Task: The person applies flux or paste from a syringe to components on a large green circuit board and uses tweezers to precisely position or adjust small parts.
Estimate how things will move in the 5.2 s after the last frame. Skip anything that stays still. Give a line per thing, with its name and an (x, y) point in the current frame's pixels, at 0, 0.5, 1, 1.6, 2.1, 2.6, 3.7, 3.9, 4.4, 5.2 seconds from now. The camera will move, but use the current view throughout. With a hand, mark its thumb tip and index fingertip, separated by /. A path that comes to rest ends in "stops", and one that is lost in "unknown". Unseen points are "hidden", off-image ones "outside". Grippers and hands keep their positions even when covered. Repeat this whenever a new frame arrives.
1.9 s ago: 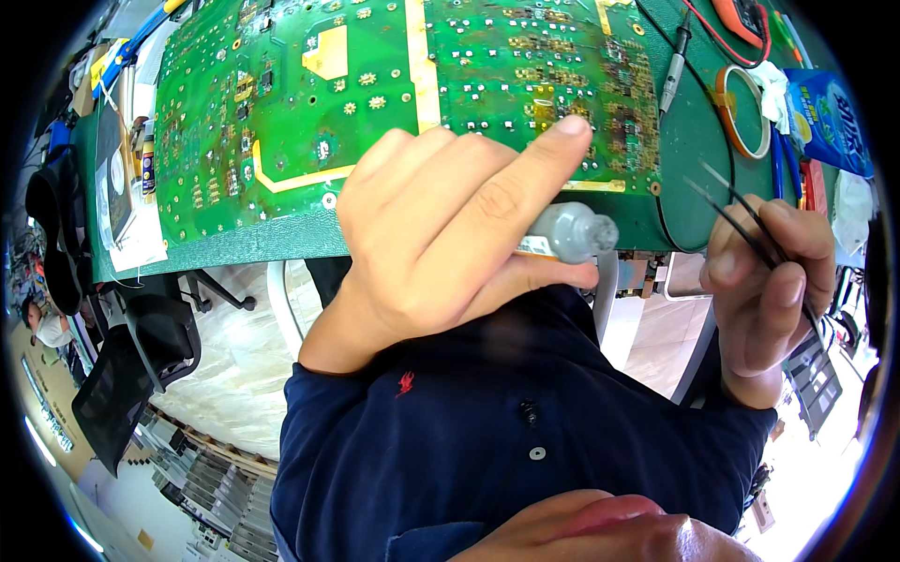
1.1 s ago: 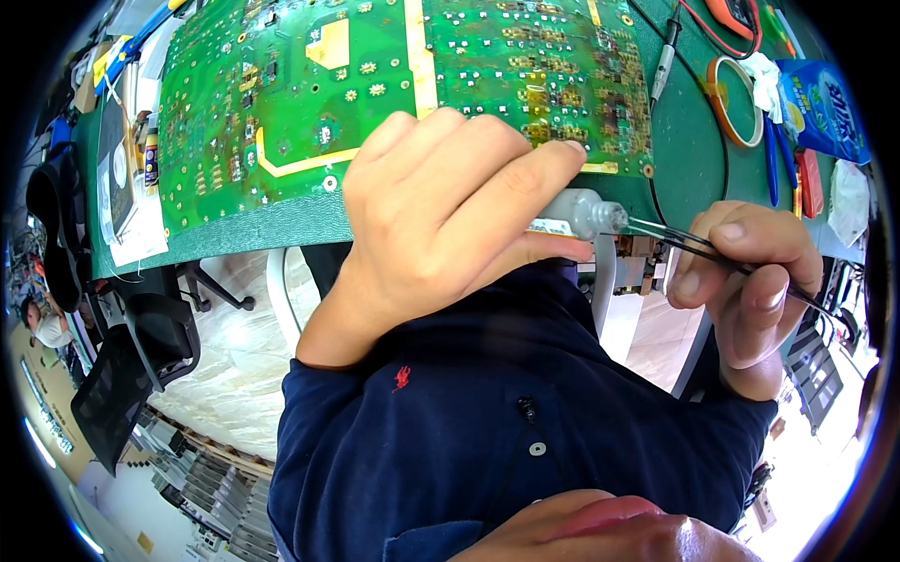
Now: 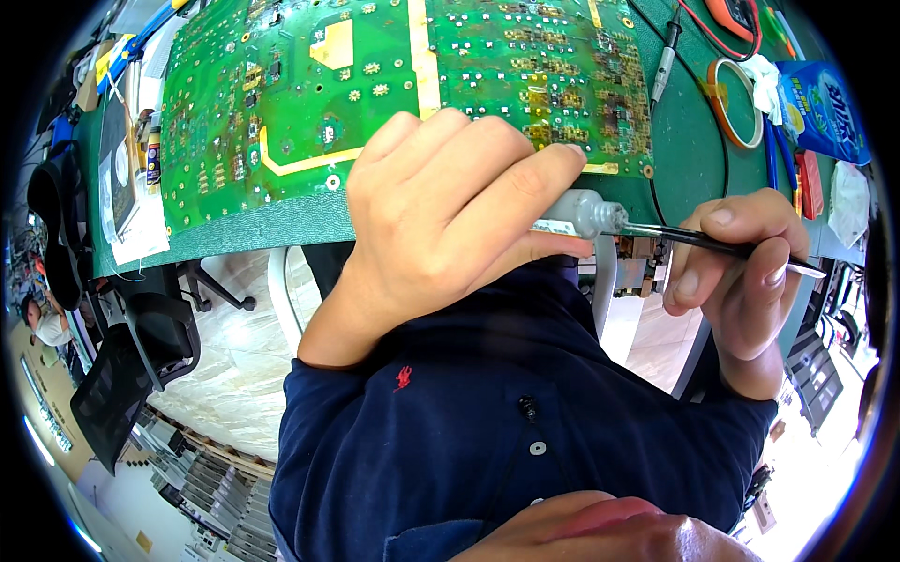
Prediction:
grey conductive paste tube: (567, 212) (558, 217) (558, 231) (558, 230) (557, 236) (562, 237) (568, 237) (567, 236) (565, 236) (553, 236)
black tweezers: (726, 247) (783, 187) (751, 193) (706, 209) (684, 208) (676, 209) (674, 210) (671, 211) (670, 212) (677, 222)
left hand: (572, 244)/(560, 155) (575, 252)/(552, 152) (584, 264)/(547, 154) (585, 261)/(545, 153) (589, 268)/(542, 153) (585, 263)/(544, 156) (580, 260)/(547, 156) (580, 260)/(547, 156) (584, 261)/(547, 156) (585, 266)/(541, 153)
right hand: (788, 263)/(705, 211) (828, 215)/(768, 117) (758, 244)/(733, 126) (699, 225)/(698, 176) (685, 223)/(675, 182) (673, 213)/(659, 174) (665, 214)/(653, 172) (663, 217)/(651, 173) (657, 219)/(650, 176) (679, 227)/(662, 197)

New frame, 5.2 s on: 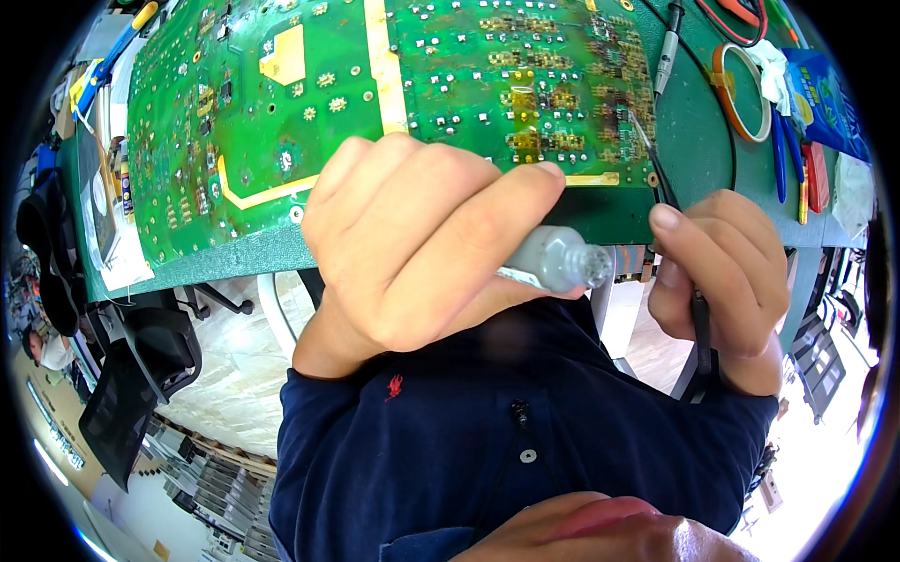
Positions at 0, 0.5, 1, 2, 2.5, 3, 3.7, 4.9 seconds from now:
grey conductive paste tube: (541, 260) (538, 263) (524, 262) (529, 282) (530, 281) (533, 280) (537, 277) (546, 265)
black tweezers: (682, 236) (713, 235) (785, 169) (723, 153) (720, 152) (719, 150) (734, 144) (680, 55)
right hand: (684, 238)/(667, 211) (717, 244)/(709, 182) (805, 195)/(772, 107) (746, 156)/(704, 127) (742, 150)/(699, 123) (742, 150)/(699, 119) (755, 144)/(713, 114) outside/(675, 33)

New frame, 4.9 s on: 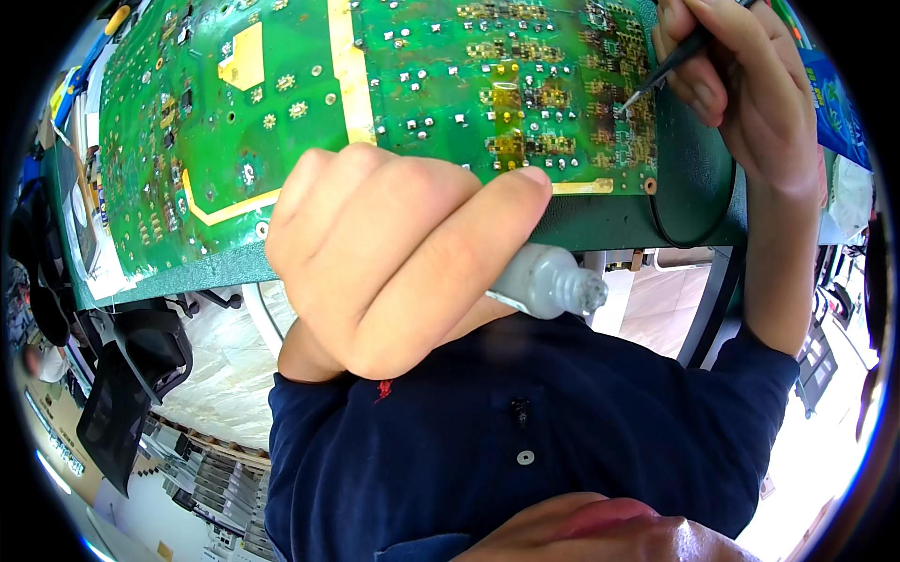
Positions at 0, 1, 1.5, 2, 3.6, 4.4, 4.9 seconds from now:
grey conductive paste tube: (530, 280) (527, 276) (528, 293) (525, 292) (484, 237) (501, 253) (501, 247)
black tweezers: (686, 49) (685, 37) (674, 45) (676, 46) hidden (656, 60) (641, 66)
left hand: (552, 289)/(515, 175) (555, 285)/(512, 174) (556, 300)/(511, 181) (562, 298)/(520, 177) (528, 270)/(484, 148) (541, 298)/(483, 150) (538, 296)/(486, 146)
right hand: outside/(681, 25) outside/(672, 2) outside/(674, 13) outside/(680, 14) unknown

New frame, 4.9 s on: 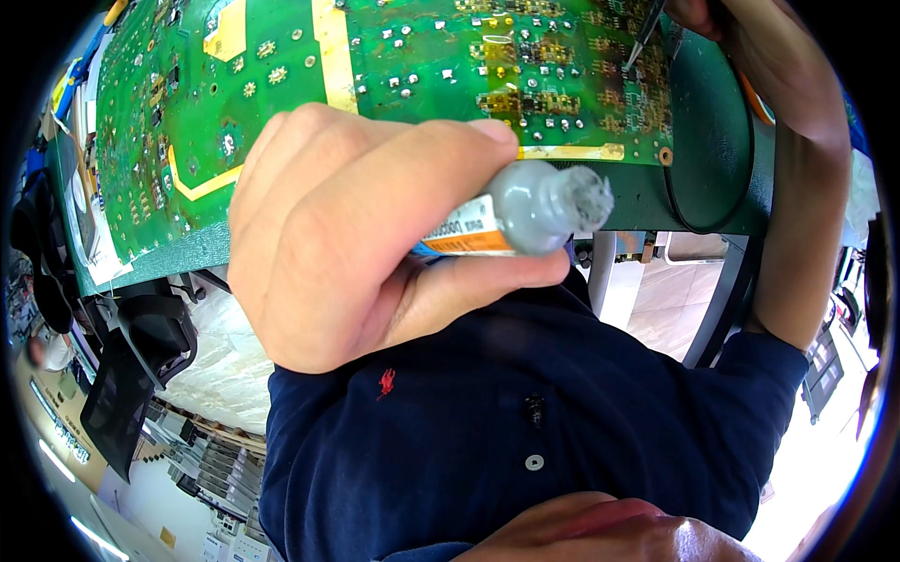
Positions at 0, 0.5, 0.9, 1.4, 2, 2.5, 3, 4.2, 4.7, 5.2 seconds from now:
grey conductive paste tube: (495, 218) (498, 219) (495, 218) (498, 217) (499, 217) (504, 201) (493, 189) (491, 192) (488, 197) (482, 201)
black tweezers: (648, 25) (649, 28) (649, 28) (648, 25) (648, 24) outside (752, 33) (742, 36) (738, 40) outside
left hand: (538, 276)/(472, 99) (531, 280)/(477, 107) (545, 276)/(476, 102) (543, 272)/(480, 104) (547, 272)/(476, 103) (549, 241)/(494, 112) (553, 224)/(491, 102) (550, 224)/(489, 114) (546, 220)/(494, 112) (544, 229)/(476, 113)

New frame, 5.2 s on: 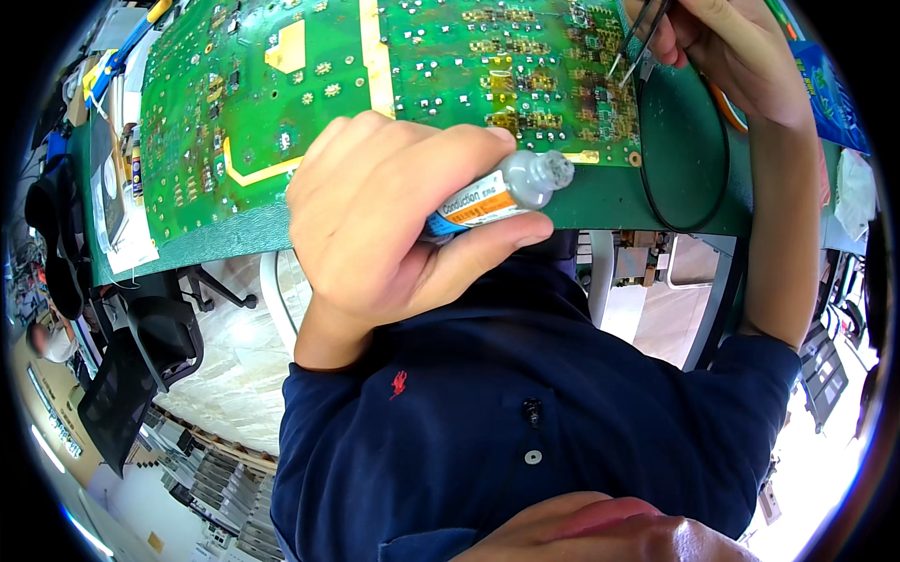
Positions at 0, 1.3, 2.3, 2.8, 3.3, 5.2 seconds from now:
black tweezers: (643, 25) (625, 55) stops
left hand: (539, 223)/(485, 127) (475, 235)/(496, 142) (483, 229)/(494, 140) (501, 232)/(473, 196) (478, 231)/(491, 146) (532, 244)/(486, 122)
right hand: outside outside/(626, 8) stops

